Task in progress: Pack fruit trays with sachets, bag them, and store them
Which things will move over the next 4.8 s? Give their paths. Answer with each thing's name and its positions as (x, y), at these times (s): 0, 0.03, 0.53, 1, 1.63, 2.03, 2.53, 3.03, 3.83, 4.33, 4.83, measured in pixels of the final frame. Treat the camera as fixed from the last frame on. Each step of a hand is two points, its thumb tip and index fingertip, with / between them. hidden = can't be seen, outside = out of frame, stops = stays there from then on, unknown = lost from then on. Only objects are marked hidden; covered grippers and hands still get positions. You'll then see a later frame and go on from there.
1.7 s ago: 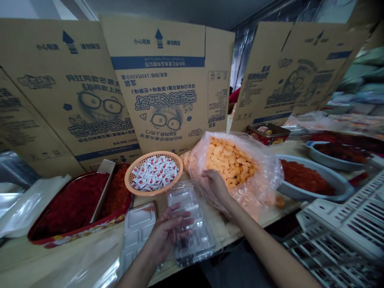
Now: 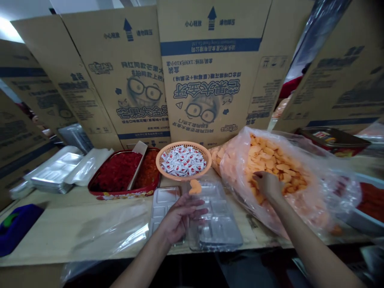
clear plastic compartment tray: (195, 212) (194, 212) (192, 211) (181, 206) (162, 209) (150, 209) (150, 205) (150, 208) (140, 209) (128, 211) (112, 213)
mango-shaped orange candy: (195, 187) (193, 187) (184, 188) (169, 187) (149, 190) (136, 190) (133, 191) (133, 192) (117, 199) (100, 208) (83, 210)
mango-shaped orange candy: hidden hidden (193, 173) (178, 184) (158, 189) (145, 188) (140, 186) (134, 189) (125, 192) (110, 199) (94, 202)
white and red sachet: hidden hidden hidden hidden hidden hidden (139, 199) (132, 208) (125, 212) (109, 221) (93, 221)
white and red sachet: hidden hidden hidden hidden hidden hidden (152, 198) (143, 200) (140, 197) (123, 206) (107, 205)
left hand: (196, 210)/(194, 196) (194, 210)/(193, 196) (186, 212)/(184, 195) (173, 208)/(171, 195) (147, 212)/(151, 197) (136, 208)/(139, 197) (127, 200)/(139, 196) (126, 202)/(139, 197) (113, 211)/(122, 202) (96, 222)/(102, 214) (81, 223)/(87, 214)

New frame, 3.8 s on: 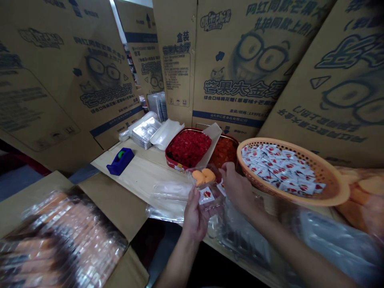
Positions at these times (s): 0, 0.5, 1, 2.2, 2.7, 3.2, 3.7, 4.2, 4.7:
clear plastic compartment tray: (209, 194) (194, 189) (179, 182) (183, 175) (183, 175) stops
mango-shaped orange candy: (199, 178) (181, 178) (167, 171) (171, 165) stops
mango-shaped orange candy: (208, 175) (190, 174) (174, 168) (178, 162) stops
white and red sachet: (206, 195) (187, 194) (172, 185) (178, 176) (178, 177) (177, 177) (178, 177) (177, 177) (174, 177)
white and red sachet: (221, 187) (202, 187) (185, 177) (189, 171) stops
orange gummy: hidden hidden hidden (188, 183) (183, 191) (181, 191) (182, 191) (181, 191) (178, 192)
left hand: (197, 189)/(200, 182) (178, 189)/(180, 183) (165, 182)/(168, 176) (170, 173)/(176, 168) unknown

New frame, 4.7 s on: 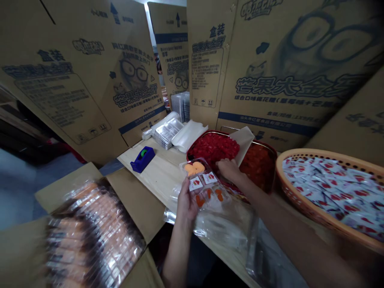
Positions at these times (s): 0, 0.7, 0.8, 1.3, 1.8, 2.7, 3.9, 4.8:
clear plastic compartment tray: (202, 182) (208, 186) (208, 187) (211, 192) (216, 204) (217, 206) (338, 279) outside
mango-shaped orange candy: (190, 170) (195, 172) (195, 173) (198, 175) (203, 183) (204, 184) (328, 219) outside
mango-shaped orange candy: (199, 167) (204, 170) (204, 171) (207, 174) (215, 183) (215, 182) (369, 242) outside
white and red sachet: (196, 183) (201, 185) (201, 186) (203, 190) (206, 201) (207, 201) (312, 244) (373, 234)
white and red sachet: (210, 178) (216, 181) (216, 182) (220, 186) (226, 199) (227, 200) outside outside
orange gummy: (200, 201) (205, 205) (205, 206) (206, 209) (207, 224) (208, 225) (289, 269) (318, 242)
orange gummy: (219, 194) (226, 199) (226, 201) (230, 205) (235, 224) (236, 226) outside outside
red gummy: hidden hidden (216, 199) (218, 206) (221, 222) (222, 225) outside (345, 274)
clear plastic tray lid: (276, 260) (276, 260) (276, 260) (276, 260) (285, 264) (261, 207) outside outside
clear plastic sleeve bag: (216, 222) (216, 222) (216, 222) (216, 222) (216, 222) (216, 222) (210, 218) (229, 202)
left hand: (189, 178)/(194, 174) (194, 180)/(201, 177) (196, 181)/(203, 177) (196, 184)/(204, 180) (200, 194)/(206, 189) (199, 194)/(206, 190) (225, 197)/(220, 192) (230, 197)/(217, 194)
right hand: (220, 171)/(218, 170) (228, 176)/(224, 172) (224, 196)/(221, 191) (235, 174)/(233, 164) (275, 210)/(271, 206) (249, 176)/(251, 193) (374, 274)/(367, 250) outside

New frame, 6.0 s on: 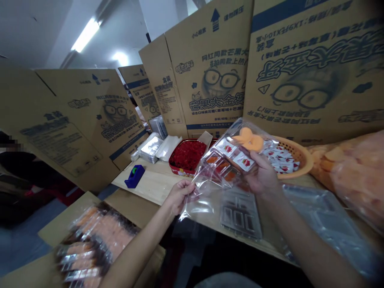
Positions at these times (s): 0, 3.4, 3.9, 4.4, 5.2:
clear plastic compartment tray: hidden hidden (321, 229) (320, 230) (329, 224)
right hand: (249, 152)/(248, 145) (239, 182)/(238, 180) (302, 189)/(299, 191) (301, 189)/(293, 186) (334, 174)/(323, 172)

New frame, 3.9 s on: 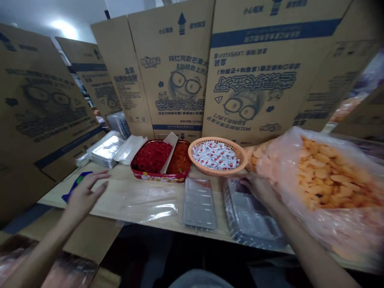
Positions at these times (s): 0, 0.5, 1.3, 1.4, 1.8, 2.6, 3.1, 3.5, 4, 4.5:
clear plastic compartment tray: (252, 210) (251, 210) (257, 206) (258, 206) (251, 202) (266, 229) (268, 230) (256, 212) (253, 214) (212, 204)
mango-shaped orange candy: hidden hidden hidden hidden hidden (296, 195) (260, 197) (253, 194) (240, 190) (206, 182)
mango-shaped orange candy: hidden hidden hidden hidden hidden hidden hidden hidden (257, 180) (215, 181)
left hand: (106, 183)/(109, 179) (242, 234)/(243, 208) (270, 246)/(241, 188) (271, 223)/(251, 189) (251, 204)/(242, 187) (265, 222)/(264, 207) (259, 224)/(264, 209) (251, 217)/(255, 205) (244, 217)/(238, 195) (208, 204)/(204, 185)
right hand: (242, 181)/(240, 182) (241, 181)/(236, 179) (259, 168)/(254, 167) (260, 167)/(254, 166) (306, 183)/(299, 182) (314, 194)/(308, 191) (290, 186)/(275, 180) (312, 196)/(316, 203) (266, 183)/(261, 182) (228, 184)/(219, 183)

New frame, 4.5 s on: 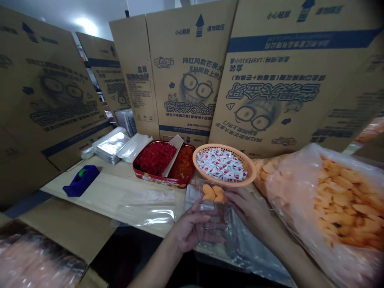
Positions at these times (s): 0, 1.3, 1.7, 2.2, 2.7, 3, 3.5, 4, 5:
clear plastic compartment tray: (213, 218) (181, 192) (179, 194) (180, 193) (178, 189) (175, 186) (156, 187) (146, 186) (148, 183)
mango-shaped orange candy: (208, 193) (176, 175) (174, 175) (173, 177) (169, 176) (165, 175) (145, 177) (134, 179) (136, 175)
mango-shaped orange candy: (218, 194) (183, 174) (182, 175) (180, 176) (177, 174) (172, 173) (153, 173) (142, 175) (142, 172)
white and red sachet: hidden (200, 167) (178, 189) (173, 191) (172, 189) (169, 189) (149, 189) (140, 189) (142, 185)
white and red sachet: hidden (204, 161) (177, 179) (185, 186) (184, 183) (182, 182) (162, 181) (151, 181) (151, 178)
left hand: (209, 218)/(206, 196) (177, 190)/(179, 181) (169, 185)/(180, 181) (167, 186)/(179, 184) (167, 185)/(174, 180) (163, 185)/(171, 180) (144, 187)/(148, 182) (134, 186)/(138, 182) (137, 182)/(140, 178)
right hand: (233, 199)/(223, 196) (196, 164)/(200, 164) (171, 185)/(172, 186) (180, 182)/(181, 184) (183, 175)/(184, 175) (186, 172)/(186, 174) (192, 165)/(190, 164) (180, 180)/(177, 179) (156, 179)/(160, 178)

